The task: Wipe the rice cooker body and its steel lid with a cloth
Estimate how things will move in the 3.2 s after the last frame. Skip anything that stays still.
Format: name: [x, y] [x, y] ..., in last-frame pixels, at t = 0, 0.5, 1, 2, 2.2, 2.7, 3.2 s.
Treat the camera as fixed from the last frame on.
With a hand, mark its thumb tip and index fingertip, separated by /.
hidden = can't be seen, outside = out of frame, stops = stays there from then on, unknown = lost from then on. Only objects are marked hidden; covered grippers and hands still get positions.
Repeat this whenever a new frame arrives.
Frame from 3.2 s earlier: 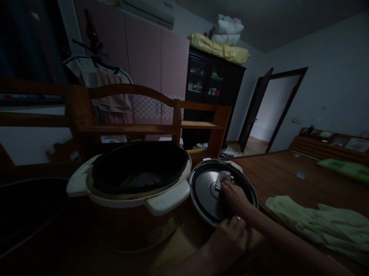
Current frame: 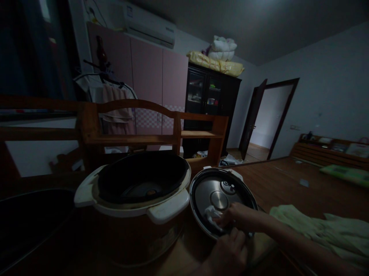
small white wiping cloth: hidden hidden [232, 208] [224, 217] [222, 219] [241, 171] [232, 188]
left hand: [246, 246]/[244, 248] [244, 247]/[243, 247] [246, 245]/[246, 242] [245, 247]/[243, 251] [243, 244]/[245, 247] [243, 243]/[249, 234] [245, 243]/[249, 234]

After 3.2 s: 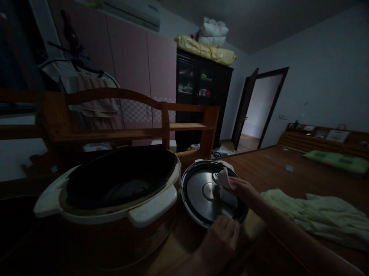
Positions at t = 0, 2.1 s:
small white wiping cloth: [224, 179] [286, 207]
left hand: [235, 232]/[240, 223] [224, 226]/[230, 215]
right hand: [230, 181]/[221, 179] [302, 228]/[298, 214]

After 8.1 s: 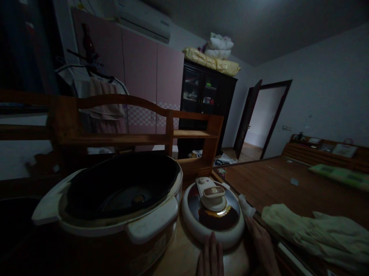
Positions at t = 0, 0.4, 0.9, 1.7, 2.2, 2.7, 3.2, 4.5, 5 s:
small white wiping cloth: [246, 207] [232, 192] [227, 189] [230, 194] [235, 199] [244, 210] [246, 212] [239, 206] [232, 195]
right hand: [247, 219]/[240, 214] [236, 202]/[230, 198] [230, 199]/[227, 191] [235, 203]/[229, 198] [243, 208]/[237, 209] [252, 228]/[244, 225] [250, 230]/[243, 217] [248, 223]/[241, 216] [237, 205]/[231, 198]

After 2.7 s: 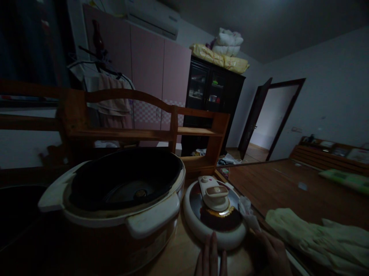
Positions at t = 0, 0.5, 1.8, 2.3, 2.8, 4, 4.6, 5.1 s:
small white wiping cloth: [248, 212] [250, 215] [244, 208] [236, 196] [238, 198] [235, 198] [237, 201] [253, 202]
right hand: [256, 232]/[248, 229] [255, 234]/[248, 220] [253, 227]/[245, 219] [241, 207]/[235, 200] [245, 212]/[237, 205] [240, 205]/[233, 199] [246, 210]/[238, 209] [257, 202]/[257, 197]

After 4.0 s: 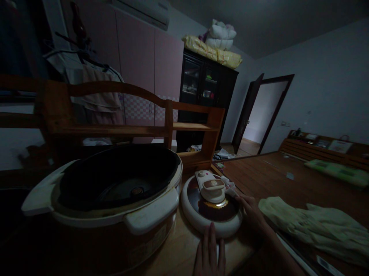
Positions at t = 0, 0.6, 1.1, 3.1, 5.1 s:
small white wiping cloth: [231, 189] [233, 192] [248, 192] [231, 185] [249, 186]
right hand: [236, 196]/[229, 191] [242, 200]/[234, 199] [251, 192]/[251, 188] [237, 188]/[234, 184] [253, 191]/[246, 186]

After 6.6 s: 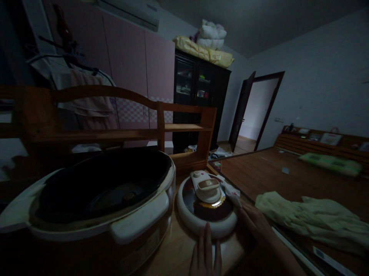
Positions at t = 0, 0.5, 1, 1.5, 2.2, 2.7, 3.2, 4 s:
small white wiping cloth: [231, 192] [250, 208] [253, 202] [261, 187] [235, 195] [233, 190] [237, 196] [249, 221]
right hand: [239, 210]/[232, 197] [259, 215]/[252, 214] [268, 208]/[257, 200] [262, 200]/[255, 193] [239, 205]/[233, 197] [237, 197]/[231, 195] [239, 201]/[233, 198] [253, 240]/[249, 231]

